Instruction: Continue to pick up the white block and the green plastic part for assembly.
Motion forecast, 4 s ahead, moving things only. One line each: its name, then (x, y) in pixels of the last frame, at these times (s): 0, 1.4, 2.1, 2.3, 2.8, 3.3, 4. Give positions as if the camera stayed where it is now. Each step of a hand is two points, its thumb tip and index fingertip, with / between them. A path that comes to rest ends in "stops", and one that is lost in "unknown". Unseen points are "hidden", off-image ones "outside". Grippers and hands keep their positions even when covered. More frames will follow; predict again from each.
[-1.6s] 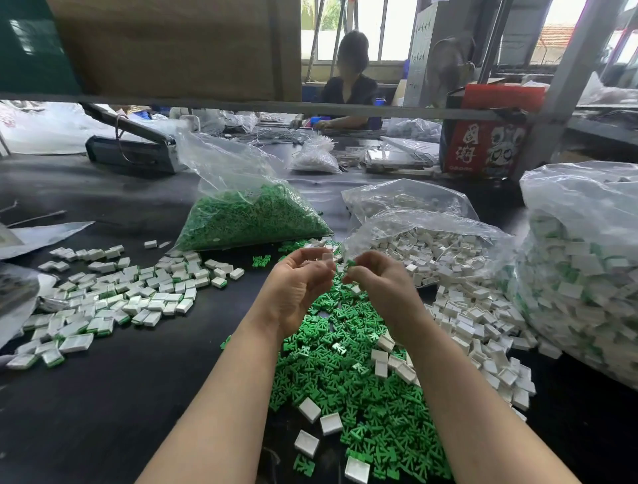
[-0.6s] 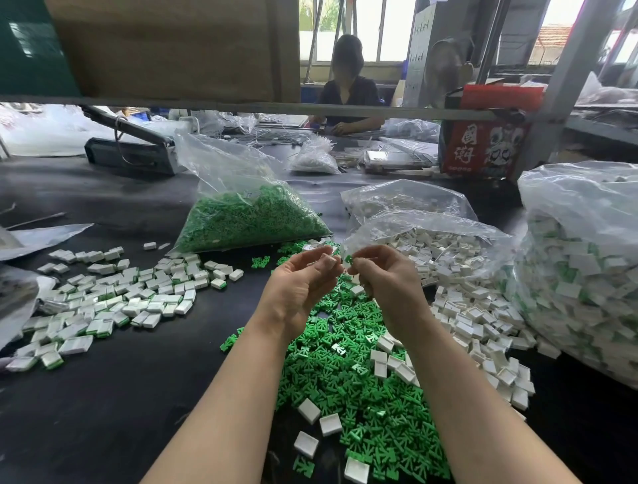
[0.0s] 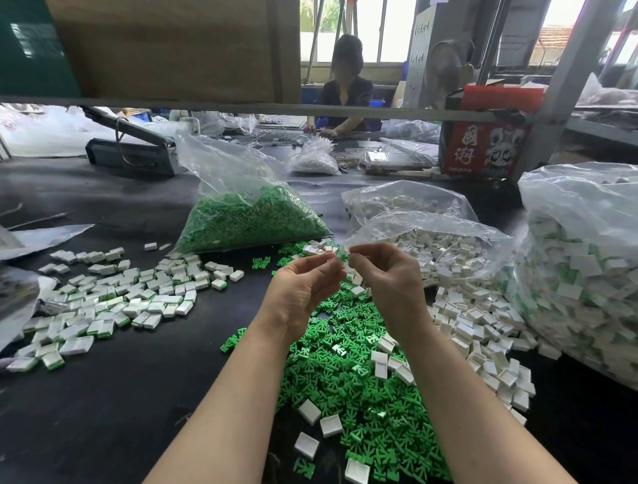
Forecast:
white plastic block: (339, 257) (340, 271) (340, 271) (339, 271) (338, 271) (340, 271) (344, 267)
green plastic clip: (345, 256) (344, 275) hidden hidden hidden (349, 264) (347, 259)
left hand: (339, 264)/(337, 256) (339, 274)/(335, 291) (340, 278)/(336, 295) (339, 280)/(334, 297) (338, 276)/(326, 294) (333, 270)/(334, 291) (344, 268)/(350, 285)
right hand: (350, 257)/(350, 252) (347, 270)/(349, 287) (342, 272)/(347, 291) (341, 274)/(348, 294) (339, 273)/(347, 293) (351, 250)/(356, 281) (349, 248)/(353, 280)

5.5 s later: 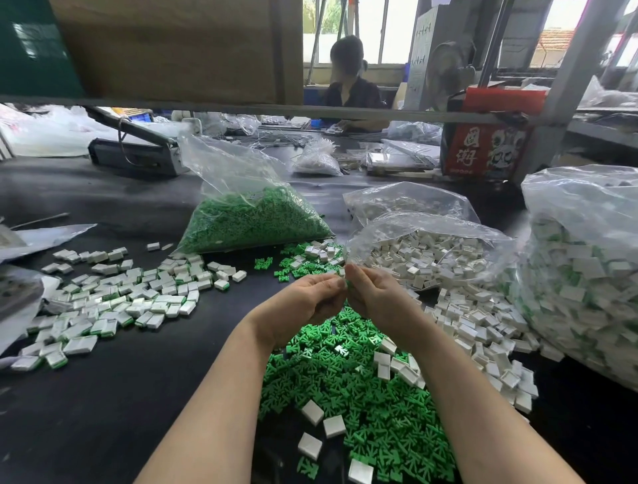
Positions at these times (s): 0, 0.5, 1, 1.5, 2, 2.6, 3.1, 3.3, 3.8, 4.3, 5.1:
white plastic block: (344, 278) (341, 278) (343, 268) (340, 264) (337, 260) (333, 256) (331, 253) (334, 253) (343, 258) (344, 263) hidden
green plastic clip: (347, 282) (345, 283) (347, 267) (344, 263) (342, 260) (339, 259) (337, 258) (341, 257) (349, 257) (347, 260) hidden
left hand: (345, 281)/(338, 298) (345, 281)/(338, 299) (340, 271)/(334, 292) (342, 284)/(327, 301) (338, 265)/(343, 282) (338, 264)/(356, 265) (340, 258)/(343, 266) (348, 261)/(346, 262) (350, 264)/(348, 259) (341, 265)/(347, 260) (339, 273)/(347, 273)
right hand: (344, 267)/(346, 294) (341, 268)/(347, 297) (349, 258)/(357, 287) (342, 276)/(352, 298) (347, 263)/(336, 250) (342, 268)/(331, 250) (343, 267)/(330, 241) (344, 264)/(332, 236) (352, 255)/(338, 274) (349, 260)/(333, 273) (343, 261)/(320, 279)

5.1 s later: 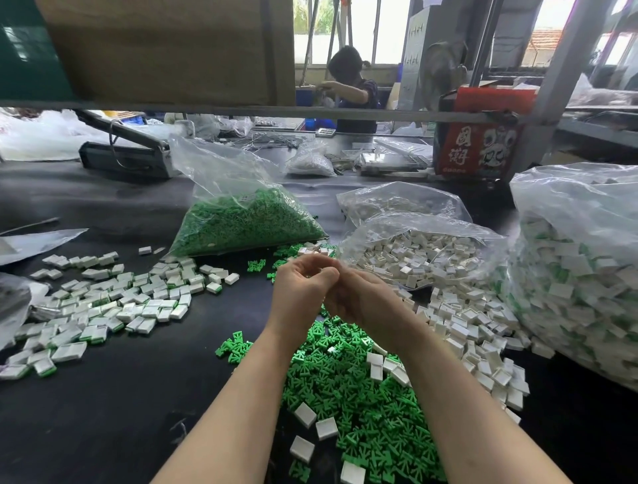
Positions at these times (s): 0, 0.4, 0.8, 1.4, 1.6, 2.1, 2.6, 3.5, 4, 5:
white plastic block: hidden hidden hidden (343, 259) (330, 253) (217, 286) hidden hidden hidden hidden
green plastic clip: hidden hidden hidden (345, 260) (329, 251) (218, 289) hidden hidden hidden hidden
green plastic clip: hidden hidden hidden hidden hidden hidden hidden hidden (337, 289) (343, 259)
left hand: (331, 274)/(339, 274) (336, 268)/(339, 274) (337, 266)/(336, 274) (348, 266)/(356, 264) (333, 260)/(336, 255) (211, 298)/(215, 282) (251, 280)/(246, 270) (325, 270)/(323, 259) (321, 263)/(318, 252) (343, 269)/(339, 262)
right hand: (334, 262)/(312, 281) (335, 261)/(317, 278) (332, 263)/(319, 279) (353, 246)/(339, 287) (363, 248)/(345, 286) (388, 290)/(385, 289) (370, 295)/(371, 290) (323, 334)/(320, 312) (337, 287)/(335, 288) (346, 257)/(348, 254)

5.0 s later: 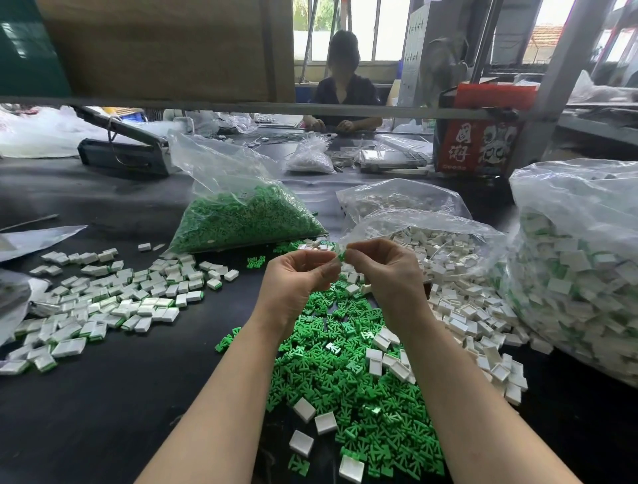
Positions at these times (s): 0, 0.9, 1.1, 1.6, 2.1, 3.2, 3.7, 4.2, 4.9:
left hand: (342, 265)/(339, 258) (340, 263)/(338, 256) (340, 265)/(338, 259) (338, 265)/(338, 258) (334, 271)/(335, 289) (341, 270)/(351, 283) (337, 263)/(342, 263) (337, 266)/(356, 274) (335, 263)/(351, 272)
right hand: (345, 253)/(347, 250) (344, 252)/(346, 248) (342, 254)/(343, 250) (344, 259)/(341, 274) (344, 267)/(347, 287) (338, 280)/(340, 282) (354, 242)/(326, 282) (342, 252)/(325, 287) (340, 252)/(321, 284)

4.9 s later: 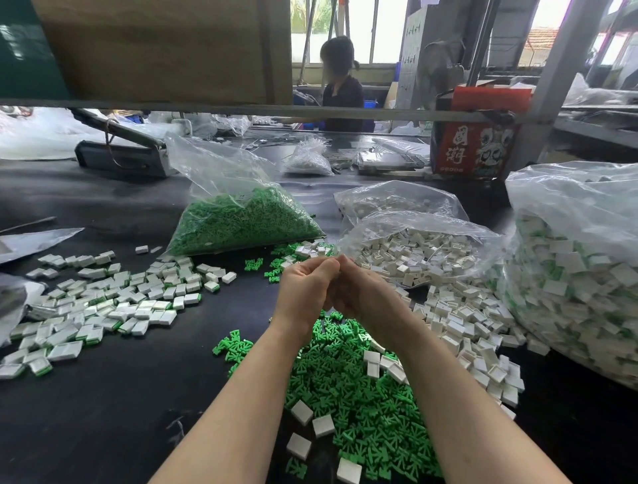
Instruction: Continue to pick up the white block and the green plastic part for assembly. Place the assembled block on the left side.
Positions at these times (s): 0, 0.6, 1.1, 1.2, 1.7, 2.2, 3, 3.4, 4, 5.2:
left hand: (333, 265)/(349, 274) (338, 265)/(355, 270) (337, 269)/(354, 273) (337, 270)/(354, 276) (339, 263)/(350, 275) (337, 261)/(348, 257) (184, 281)/(191, 274) (238, 269)/(245, 262) (327, 293)/(333, 295) (313, 256)/(321, 254)
right hand: (337, 254)/(318, 286) (335, 259)/(320, 278) (336, 261)/(326, 284) (335, 261)/(326, 287) (348, 246)/(329, 285) (356, 250)/(341, 284) (418, 279)/(421, 285) (373, 288)/(384, 283) (378, 295)/(376, 296) (332, 317)/(332, 315)

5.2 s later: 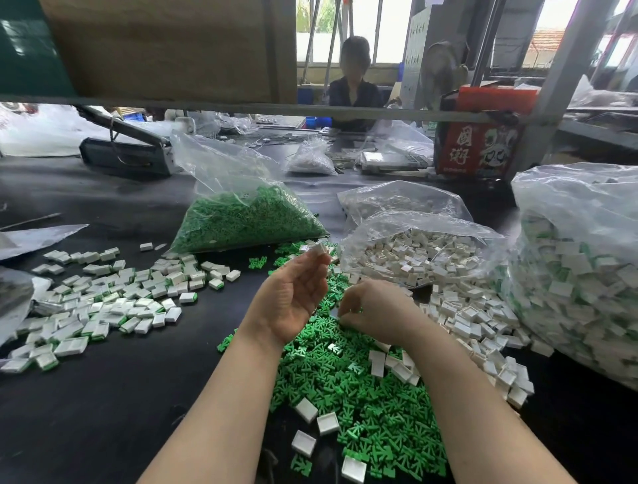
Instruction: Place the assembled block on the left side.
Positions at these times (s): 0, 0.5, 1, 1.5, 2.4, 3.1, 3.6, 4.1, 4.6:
white plastic block: (317, 250) (319, 258) (330, 258) (340, 259) (337, 255) (336, 266) stops
left hand: (319, 255)/(326, 253) (321, 262)/(322, 260) (332, 262)/(332, 257) (344, 263)/(342, 262) (338, 263)/(339, 257) (338, 268)/(337, 263) (337, 276)/(339, 270) stops
right hand: (336, 316)/(336, 314) (352, 271)/(345, 264) (350, 262)/(347, 250) (355, 252)/(356, 251) (345, 262)/(344, 255) (342, 269)/(344, 271) (341, 276)/(344, 277) (342, 260)/(346, 284) (341, 268)/(347, 288)

